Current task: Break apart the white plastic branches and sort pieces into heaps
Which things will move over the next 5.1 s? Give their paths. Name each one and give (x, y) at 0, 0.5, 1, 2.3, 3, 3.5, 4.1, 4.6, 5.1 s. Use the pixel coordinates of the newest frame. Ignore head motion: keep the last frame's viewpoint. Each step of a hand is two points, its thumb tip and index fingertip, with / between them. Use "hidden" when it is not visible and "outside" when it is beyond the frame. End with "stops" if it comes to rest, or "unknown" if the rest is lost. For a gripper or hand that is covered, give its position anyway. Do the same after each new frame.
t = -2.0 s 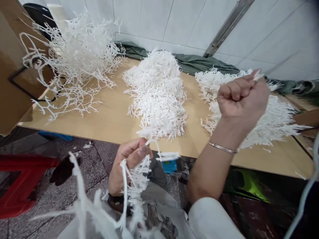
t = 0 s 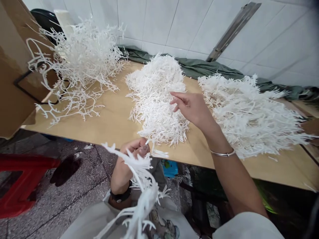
white plastic branch: (145, 183) (151, 178) (134, 189) hidden (134, 173) (145, 168) (128, 179) (136, 185) (126, 179)
left hand: (149, 145)/(140, 159) (155, 147)/(149, 157) (157, 162)/(143, 175) unknown
right hand: (177, 97)/(168, 97) (160, 122)/(158, 119) (176, 169)/(168, 152) (191, 60)/(199, 73) (146, 133)/(160, 138) (157, 96)/(164, 111) (161, 105)/(160, 114) (152, 105)/(174, 123) (167, 106)/(161, 132)

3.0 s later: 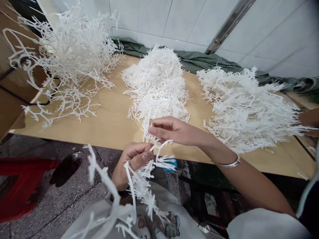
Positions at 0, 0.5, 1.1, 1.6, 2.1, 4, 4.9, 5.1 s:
white plastic branch: (137, 179) (148, 171) (131, 187) (140, 194) (128, 187) hidden (122, 191) (124, 190)
right hand: (147, 136)/(162, 139) (158, 94)/(165, 109) (162, 104)/(161, 112) (154, 105)/(177, 123) (170, 106)/(163, 132) (218, 78)/(226, 91) (142, 138)/(156, 147) (136, 149)/(158, 152)

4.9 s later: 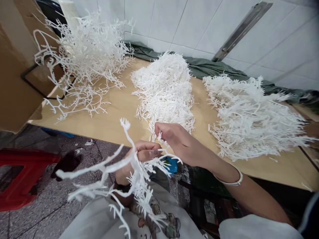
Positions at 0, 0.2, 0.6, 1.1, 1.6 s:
white plastic branch: (137, 179) (137, 179) (146, 189) (129, 177) (157, 171)
left hand: (162, 151)/(150, 162) (159, 153)/(152, 162) (168, 164)/(153, 174) (153, 147)/(149, 158) (155, 139)/(154, 146)
right hand: (160, 132)/(168, 144) (152, 143)/(168, 148) (187, 121)/(203, 144) (184, 106)/(179, 99) (162, 142)/(164, 148)

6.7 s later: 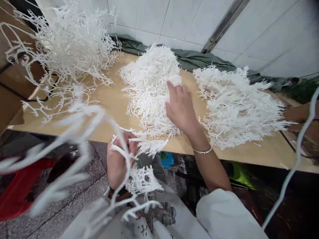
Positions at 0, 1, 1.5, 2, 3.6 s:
white plastic branch: (132, 166) (142, 178) (138, 183) (126, 172) (118, 173)
right hand: (166, 97)/(164, 88) (173, 105)/(189, 134) unknown

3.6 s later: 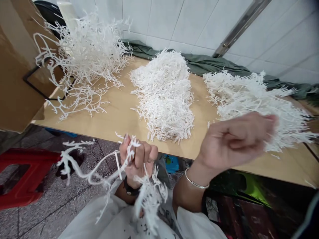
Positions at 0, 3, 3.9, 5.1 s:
white plastic branch: (127, 169) outside (164, 192) (147, 182)
left hand: (131, 133)/(137, 160) outside/(152, 192) (180, 191)/(175, 188) (150, 166)/(160, 167)
right hand: (232, 113)/(197, 141) (190, 212)/(187, 210) (205, 204)/(176, 177) unknown

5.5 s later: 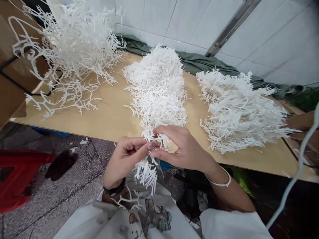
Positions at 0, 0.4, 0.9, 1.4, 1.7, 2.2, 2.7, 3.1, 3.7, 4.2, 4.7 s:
white plastic branch: (146, 165) (145, 188) (145, 174) (142, 180) (143, 184) (147, 188) (147, 184) (147, 176) (147, 180) (146, 172) (141, 166)
left hand: (150, 148)/(156, 151) (155, 174)/(167, 179) (155, 162)/(157, 166) (149, 169)/(154, 175) (153, 172)/(137, 183) (154, 184)/(158, 198) (150, 167)/(160, 167) (155, 160)/(143, 174) (156, 166)/(142, 179) (152, 156)/(145, 171) (145, 149)/(153, 147)

